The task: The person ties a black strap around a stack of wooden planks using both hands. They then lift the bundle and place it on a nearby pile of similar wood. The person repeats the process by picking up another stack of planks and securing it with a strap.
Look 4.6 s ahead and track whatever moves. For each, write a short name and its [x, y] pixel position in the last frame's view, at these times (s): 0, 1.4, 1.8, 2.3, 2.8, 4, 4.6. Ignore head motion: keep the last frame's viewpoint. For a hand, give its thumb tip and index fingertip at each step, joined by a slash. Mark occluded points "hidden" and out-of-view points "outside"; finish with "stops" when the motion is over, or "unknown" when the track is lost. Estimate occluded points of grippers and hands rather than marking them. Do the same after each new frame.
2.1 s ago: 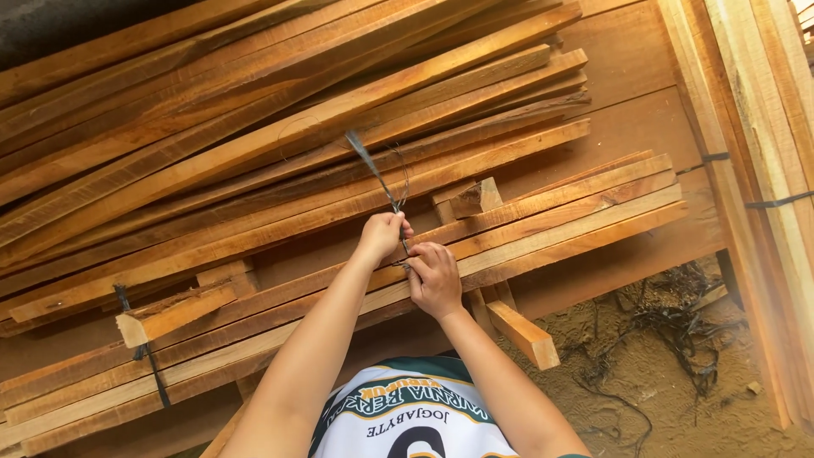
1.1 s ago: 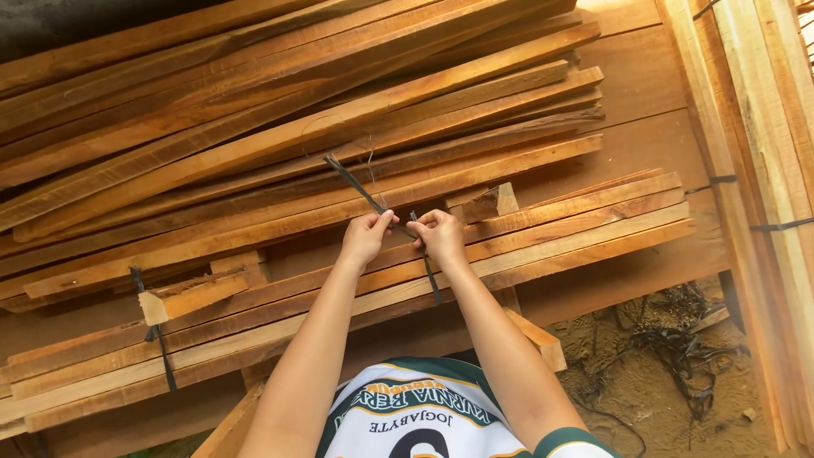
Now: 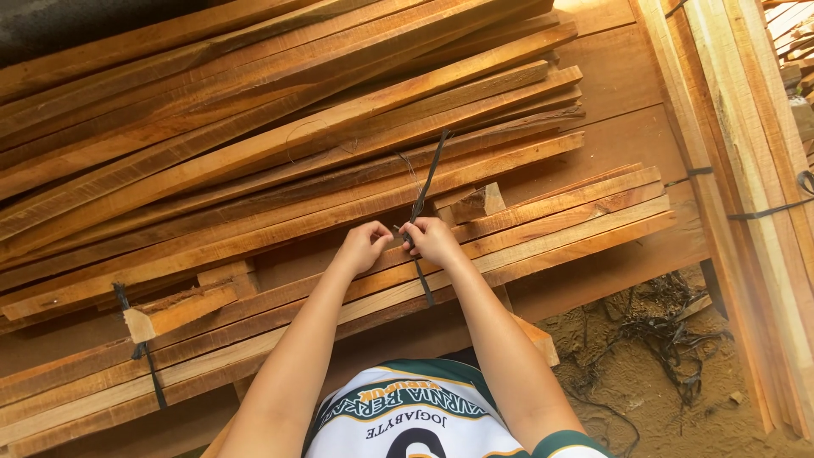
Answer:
left hand: [389, 240]/[389, 237] [403, 240]/[406, 235] [405, 239]/[406, 233] stops
right hand: [408, 228]/[402, 236] [411, 248]/[419, 235] [410, 243]/[421, 233] [414, 246]/[419, 245] [411, 243]/[423, 249] [415, 245]/[414, 244] [412, 252]/[411, 246]

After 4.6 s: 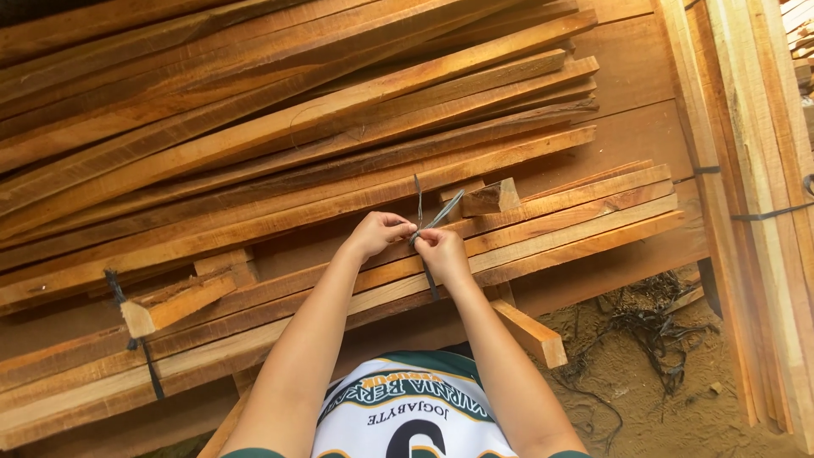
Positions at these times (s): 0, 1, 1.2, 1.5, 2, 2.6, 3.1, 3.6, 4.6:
bundle of wooden planks: [348, 288] [348, 288] [348, 288] [348, 288] [348, 288] [348, 288] [348, 288] [336, 301] [329, 325]
black strap: [417, 233] [422, 244] [419, 239] [419, 239] [424, 237] [422, 246] [424, 251] [448, 296] [448, 296]
left hand: [414, 231]/[414, 229] [404, 222]/[398, 224] [409, 219]/[397, 225] [413, 220]/[409, 222] [412, 211]/[408, 213] [403, 204]/[402, 207] [414, 225]/[418, 230] [352, 293]/[326, 265] [315, 362]/[328, 379]
right hand: [416, 245]/[415, 239] [429, 260]/[429, 252] [423, 258]/[427, 250] [417, 255]/[427, 254] [424, 257]/[429, 260] [422, 222]/[425, 216] [410, 211]/[409, 218] [361, 277]/[393, 254] [388, 330]/[394, 273]

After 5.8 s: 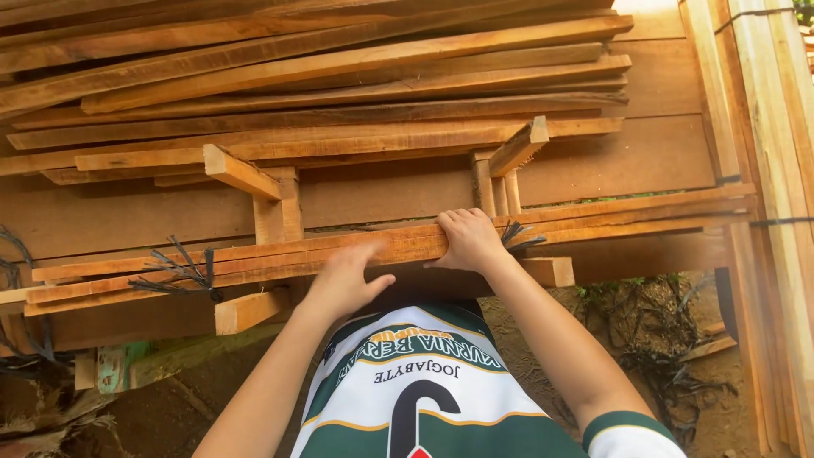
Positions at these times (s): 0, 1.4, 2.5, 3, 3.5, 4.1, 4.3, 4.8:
bundle of wooden planks: [369, 251] [392, 249] [350, 252] [360, 252] [312, 257] [262, 254] [249, 251] [264, 255]
black strap: [509, 238] [521, 238] [476, 259] [481, 260] [474, 245] [368, 232] [345, 229] [372, 238]
left hand: [389, 280]/[380, 248] [370, 258]/[378, 224] [377, 220]/[413, 238] [396, 238]/[422, 248] [185, 337]/[219, 326] [158, 275]/[197, 253] [89, 276]/[154, 278] [140, 258]/[170, 268]
right hand: [429, 267]/[441, 225] [426, 276]/[435, 225] [400, 261]/[422, 236] [396, 241]/[424, 238] [259, 237]/[274, 233] [147, 264]/[197, 263] [168, 247]/[200, 252] [199, 242]/[221, 249]

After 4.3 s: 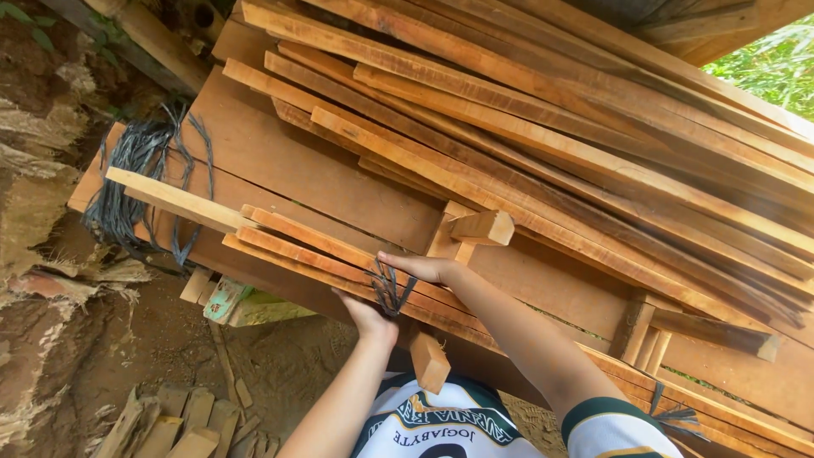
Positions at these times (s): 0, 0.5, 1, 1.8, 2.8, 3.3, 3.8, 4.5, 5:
bundle of wooden planks: [493, 328] [489, 331] [484, 335] [548, 355] [558, 366] [528, 351] [530, 334] [549, 337] [547, 332]
black strap: [656, 402] [658, 409] [660, 416] [667, 419] [660, 421] [657, 422] [642, 407] [642, 380] [625, 361]
left hand: [338, 267]/[350, 273] [365, 259]/[360, 267] [364, 294]/[356, 292] [590, 355]/[572, 348] [571, 379]/[574, 403] [521, 344]/[511, 358] [495, 330]/[491, 325] [531, 349]/[511, 370] [649, 331]/[624, 308]
right hand: [383, 255]/[382, 259] [388, 251]/[385, 257] [413, 263]/[413, 253] [616, 359]/[608, 368] [587, 354]/[584, 353] [554, 327]/[543, 337] [573, 309]/[578, 336] [619, 329]/[618, 332] [684, 387]/[629, 389]

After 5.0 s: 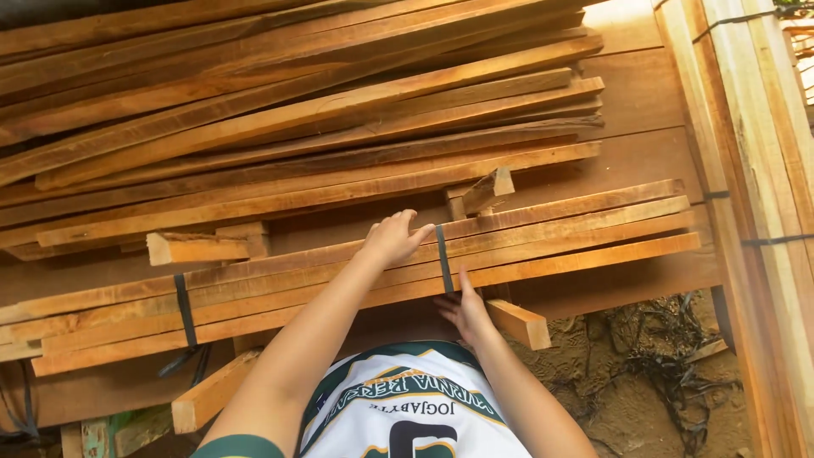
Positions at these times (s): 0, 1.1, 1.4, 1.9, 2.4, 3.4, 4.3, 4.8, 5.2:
bundle of wooden planks: [343, 288] [343, 288] [343, 282] [344, 280] [342, 272] [340, 279] [337, 289] [313, 284] [330, 282]
left hand: [428, 227]/[414, 218] [442, 252]/[421, 232] [440, 261]/[421, 228] [422, 299]/[405, 244] [326, 320]/[306, 274] [87, 344]/[57, 368] [126, 329]/[153, 342] [166, 373]/[180, 365] [335, 374]/[326, 352]
right hand: [463, 260]/[457, 281] [472, 257]/[455, 264] [474, 243]/[453, 256] [464, 250]/[456, 272] [383, 311]/[367, 258] [142, 315]/[153, 277] [107, 324]/[175, 291] [276, 305]/[274, 290] [384, 321]/[389, 281]

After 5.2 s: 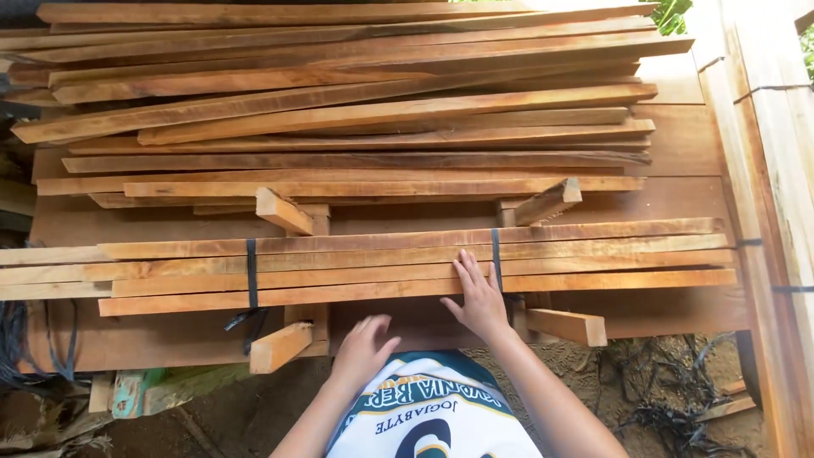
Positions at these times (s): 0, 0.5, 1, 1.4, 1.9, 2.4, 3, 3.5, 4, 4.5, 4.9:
bundle of wooden planks: [382, 267] [382, 267] [390, 265] [390, 275] [388, 287] [390, 301] [388, 294] [397, 295] [398, 299] stops
black strap: [496, 258] [496, 258] [496, 258] [501, 279] [513, 265] hidden hidden [521, 289] [508, 284] [510, 299] [512, 298]
left hand: [397, 341]/[388, 321] [401, 299]/[409, 251] [416, 287]/[419, 300] [392, 297]/[398, 288] [397, 316]/[397, 303] [439, 327]/[438, 304] [409, 313]/[408, 277] [474, 276]/[452, 273] [554, 253]/[521, 269] [553, 271]/[523, 276] [545, 280]/[521, 276]
right hand: [445, 300]/[457, 261] [450, 300]/[450, 240] [419, 239]/[445, 232] [421, 245]/[437, 243] [429, 293]/[442, 255] [444, 322]/[452, 269] [461, 314]/[466, 277] [506, 319]/[502, 318] [574, 251]/[526, 268] [572, 261]/[528, 272] [577, 253]/[528, 279]

